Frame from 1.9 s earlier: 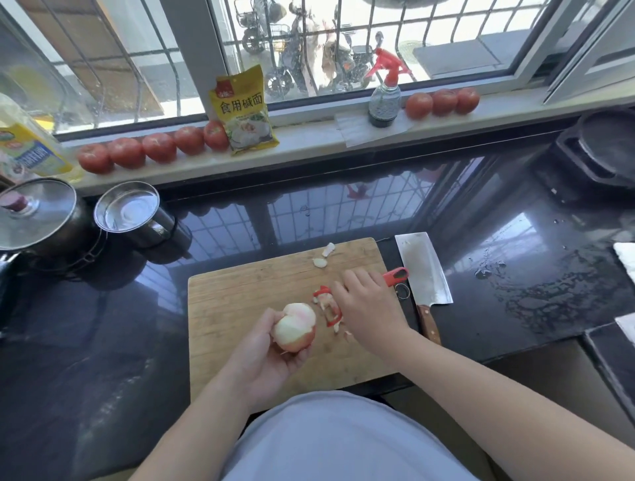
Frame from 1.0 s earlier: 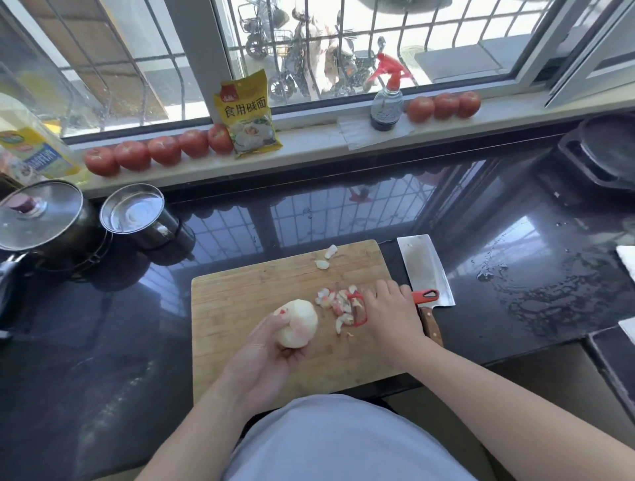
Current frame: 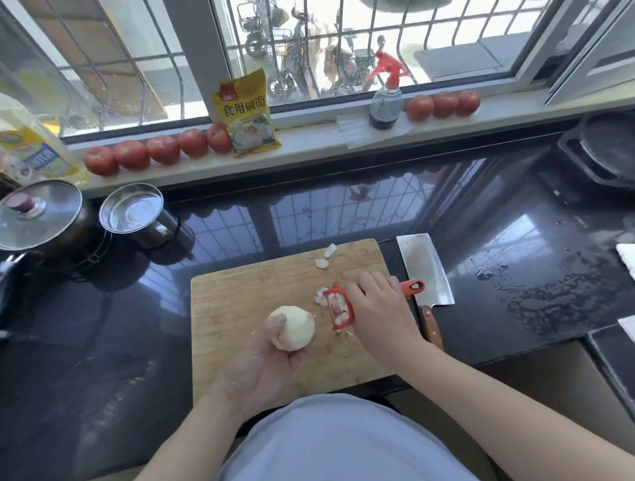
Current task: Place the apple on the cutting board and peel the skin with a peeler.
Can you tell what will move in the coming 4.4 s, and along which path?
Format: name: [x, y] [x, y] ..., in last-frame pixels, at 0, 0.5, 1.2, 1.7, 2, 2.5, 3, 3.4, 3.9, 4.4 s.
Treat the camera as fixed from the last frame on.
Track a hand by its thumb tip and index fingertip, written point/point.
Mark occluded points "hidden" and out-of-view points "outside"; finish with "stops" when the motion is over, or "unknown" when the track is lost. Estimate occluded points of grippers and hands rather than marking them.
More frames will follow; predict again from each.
apple: [292, 328] [290, 330] [290, 322] [292, 325] [278, 336] [240, 338] [268, 324] [272, 318] [283, 320] [287, 325]
red peeler: [369, 299] [381, 295] [346, 310] [394, 300] [393, 304] [341, 271] [342, 302] [319, 296] [326, 301] [368, 301]
left hand: [294, 318]/[305, 311] [296, 323]/[296, 306] [289, 306]/[304, 303] [294, 313]/[300, 308] [274, 322]/[285, 321] [230, 326]/[246, 324] [256, 303]/[279, 315] [262, 288]/[288, 304] [274, 286]/[298, 303] [279, 293]/[297, 312]
right hand: [363, 304]/[354, 301] [376, 305]/[367, 298] [338, 306]/[331, 308] [392, 315]/[385, 310] [386, 320]/[378, 309] [322, 286]/[315, 257] [335, 307]/[327, 301] [311, 297]/[305, 302] [317, 296]/[311, 304] [361, 311]/[352, 307]

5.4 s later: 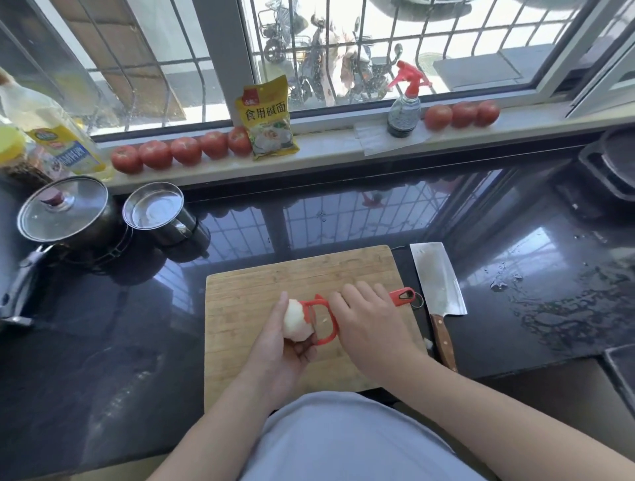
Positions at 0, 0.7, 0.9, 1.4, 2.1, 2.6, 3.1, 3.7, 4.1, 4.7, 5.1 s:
apple: [297, 320] [305, 327] [309, 324] [301, 324] [304, 327] [300, 321] [308, 323] [309, 328] [313, 328] [307, 322] [313, 323]
red peeler: [355, 309] [382, 303] [354, 313] [375, 306] [360, 310] [387, 309] [386, 299] [365, 310] [381, 299] [397, 301] [362, 307]
left hand: [292, 292]/[314, 309] [296, 296]/[314, 317] [301, 296]/[324, 309] [298, 305]/[312, 308] [299, 308]/[314, 310] [294, 308]/[307, 303] [300, 310]/[313, 308] [317, 317]/[327, 315] [311, 326]/[320, 317] [309, 322]/[315, 316] [319, 313]/[325, 313]
right hand: [347, 310]/[342, 316] [375, 313]/[368, 309] [345, 311]/[339, 317] [370, 309]/[362, 311] [355, 313]/[347, 317] [380, 331]/[374, 317] [376, 313]/[371, 307] [356, 306]/[352, 312] [375, 305]/[366, 302] [393, 313]/[387, 309] [355, 307]/[349, 313]

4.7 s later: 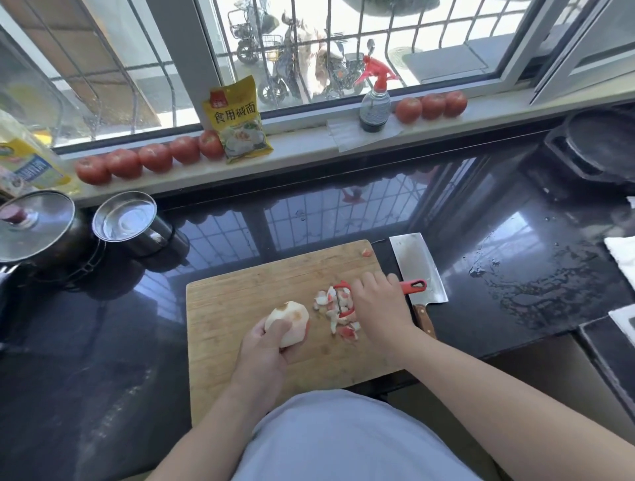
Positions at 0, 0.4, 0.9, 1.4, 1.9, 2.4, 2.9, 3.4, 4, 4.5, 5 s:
red peeler: [377, 295] [342, 304] [372, 304] [356, 301] [348, 300] [368, 300] [362, 296] [343, 301] [358, 303] [371, 305] [355, 308]
left hand: [290, 323]/[297, 317] [298, 313]/[305, 313] [296, 317]/[300, 313] [311, 345]/[296, 307] [313, 354]/[301, 311] [322, 349]/[294, 310] [317, 340]/[299, 309] [312, 337]/[290, 310] [313, 358]/[291, 317] [307, 349]/[288, 314] [271, 326]/[288, 320]
right hand: [375, 307]/[368, 303] [335, 304]/[329, 311] [359, 324]/[356, 305] [351, 311]/[344, 308] [341, 304]/[334, 306] [359, 325]/[354, 305] [351, 308]/[346, 301] [335, 301]/[329, 307] [351, 303]/[346, 306] [366, 314]/[358, 309] [366, 316]/[362, 299]

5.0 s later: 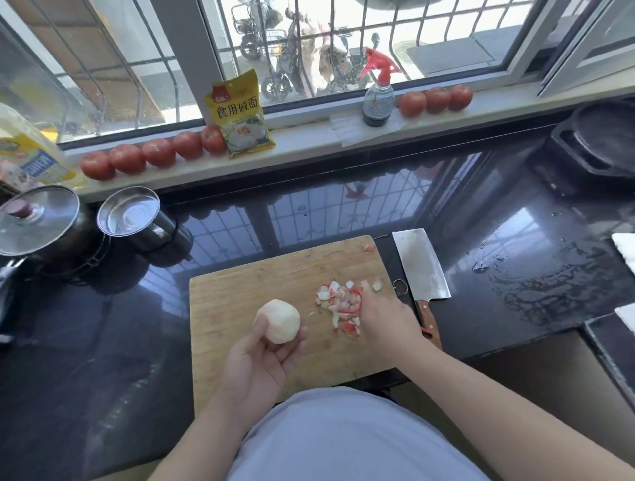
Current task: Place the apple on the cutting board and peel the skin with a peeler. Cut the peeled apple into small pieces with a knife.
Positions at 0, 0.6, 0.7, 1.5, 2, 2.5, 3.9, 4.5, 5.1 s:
apple: [279, 321] [245, 343] [246, 345] [234, 356] [235, 354] [259, 352] [277, 340] [277, 341] [286, 349]
red peeler: [356, 303] [339, 340] [338, 318] [360, 251] [347, 247] [309, 224] stops
cleaver with wooden handle: [423, 275] [423, 275] [423, 275] [423, 275] [423, 275] [423, 275] [424, 273] [359, 282] [318, 322]
left hand: [272, 320]/[289, 315] [249, 331]/[246, 333] [255, 334]/[244, 336] [243, 347]/[229, 344] [241, 342]/[233, 342] [266, 340]/[252, 339] [284, 351]/[271, 327] [292, 350]/[278, 331] [302, 356]/[288, 338]
right hand: [367, 311]/[364, 294] [337, 347]/[327, 338] [333, 326]/[337, 323] [372, 257]/[369, 256] [354, 255]/[352, 258] [347, 233]/[338, 225] [414, 309]/[427, 297] [368, 300]/[365, 318] [330, 334]/[327, 352]

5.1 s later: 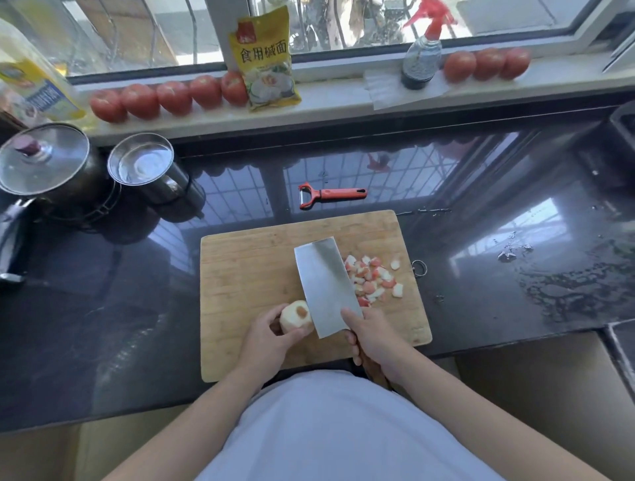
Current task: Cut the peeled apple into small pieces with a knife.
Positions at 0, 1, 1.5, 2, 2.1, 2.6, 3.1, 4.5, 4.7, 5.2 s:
apple: [297, 318] [298, 319] [302, 317] [311, 310] [311, 310] [311, 312] [311, 315] [304, 316] [296, 314] [273, 300]
cleaver with wooden handle: [329, 295] [323, 289] [334, 288] [302, 314] [302, 316] [307, 317] [297, 308] [374, 260] [369, 271] [369, 296]
left hand: [312, 328]/[300, 308] [309, 333]/[301, 308] [315, 328]/[303, 308] [315, 317]/[312, 324] [316, 320]/[315, 327] [317, 316]/[313, 324] [319, 319]/[307, 322] [317, 321]/[296, 310] [308, 322]/[290, 305] [255, 327]/[266, 299]
right hand: [344, 308]/[339, 326] [335, 300]/[334, 320] [349, 299]/[346, 317] [355, 349]/[348, 335] [357, 356]/[351, 338] [366, 365]/[364, 356] [357, 367]/[353, 354] [392, 294]/[387, 301] [408, 314]/[401, 301] [425, 307]/[410, 290]

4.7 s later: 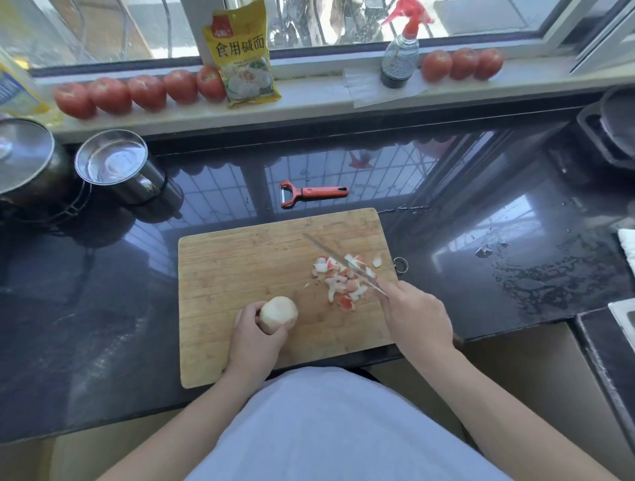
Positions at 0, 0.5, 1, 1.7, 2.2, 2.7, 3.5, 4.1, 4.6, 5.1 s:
apple: [278, 314] [254, 300] [238, 308] [238, 308] [229, 311] [227, 312] [232, 308] [230, 307] [229, 308] [226, 310]
cleaver with wooden handle: [351, 269] [352, 293] [355, 299] [302, 283] [263, 287] [258, 288] [262, 257] [266, 256] [242, 280] [242, 294]
left hand: [291, 322]/[273, 305] [237, 328]/[248, 300] [305, 310]/[312, 282] [197, 315]/[191, 296] [244, 317]/[232, 294] [244, 317]/[232, 292] [250, 313]/[238, 291] [257, 307]/[240, 302] [252, 307]/[236, 300] [252, 306]/[232, 304]
right hand: [390, 310]/[383, 298] [406, 303]/[392, 287] [416, 318]/[394, 296] [334, 306]/[347, 320] [283, 304]/[291, 319] [277, 306]/[287, 321] [269, 276]/[272, 293] [275, 278]/[275, 296] [271, 304]/[285, 320] [275, 318]/[287, 326]

